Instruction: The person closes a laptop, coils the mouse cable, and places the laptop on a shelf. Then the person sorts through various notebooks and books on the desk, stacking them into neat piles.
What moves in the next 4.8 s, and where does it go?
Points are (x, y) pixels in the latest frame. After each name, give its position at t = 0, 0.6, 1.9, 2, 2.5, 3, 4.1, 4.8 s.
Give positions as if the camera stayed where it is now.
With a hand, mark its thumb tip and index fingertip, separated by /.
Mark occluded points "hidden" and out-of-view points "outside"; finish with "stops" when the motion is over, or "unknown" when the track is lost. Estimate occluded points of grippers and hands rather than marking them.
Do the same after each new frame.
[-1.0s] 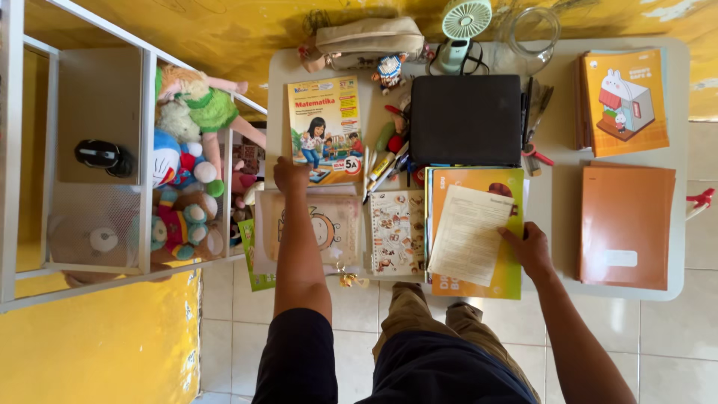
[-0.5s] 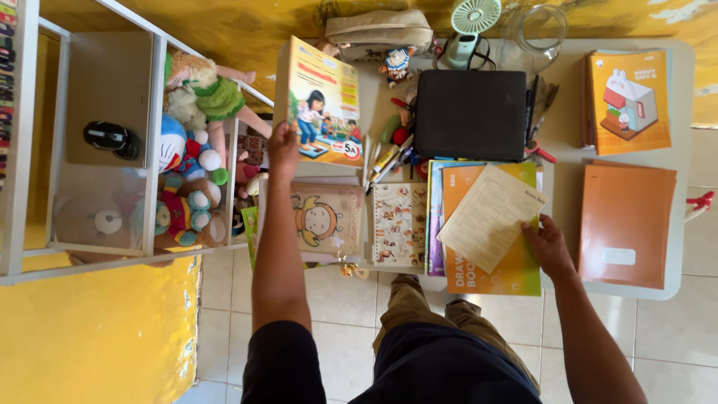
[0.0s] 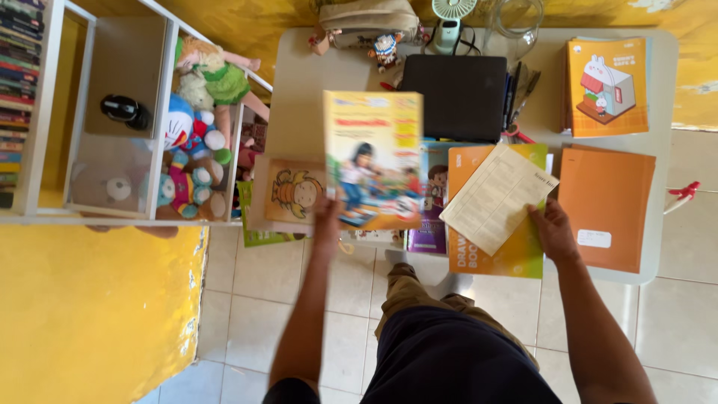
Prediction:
yellow Matematika textbook: (374, 159) (447, 195) (456, 192) (456, 192) (538, 185) (537, 200) (513, 193) (516, 224)
orange drawing book with loose paper sheet: (497, 209) (560, 206) (569, 207) (566, 210) hidden hidden hidden hidden
stack of books with purple cover: (433, 202) (433, 202) (488, 222) (490, 223) (539, 270) (544, 263) (510, 145) (504, 210)
left hand: (337, 197)/(343, 200) (418, 219)/(407, 216) (436, 199)/(434, 196) (434, 200)/(427, 190) (487, 203)/(489, 197) (505, 205)/(498, 188) (474, 200)/(460, 180) (490, 225)/(452, 176)
right hand: (531, 206)/(528, 203) (596, 209)/(598, 204) (607, 212)/(609, 206) (605, 212)/(606, 207) (565, 221)/(559, 212) (574, 214)/(577, 198) (540, 207)/(542, 194) (528, 222)/(541, 197)

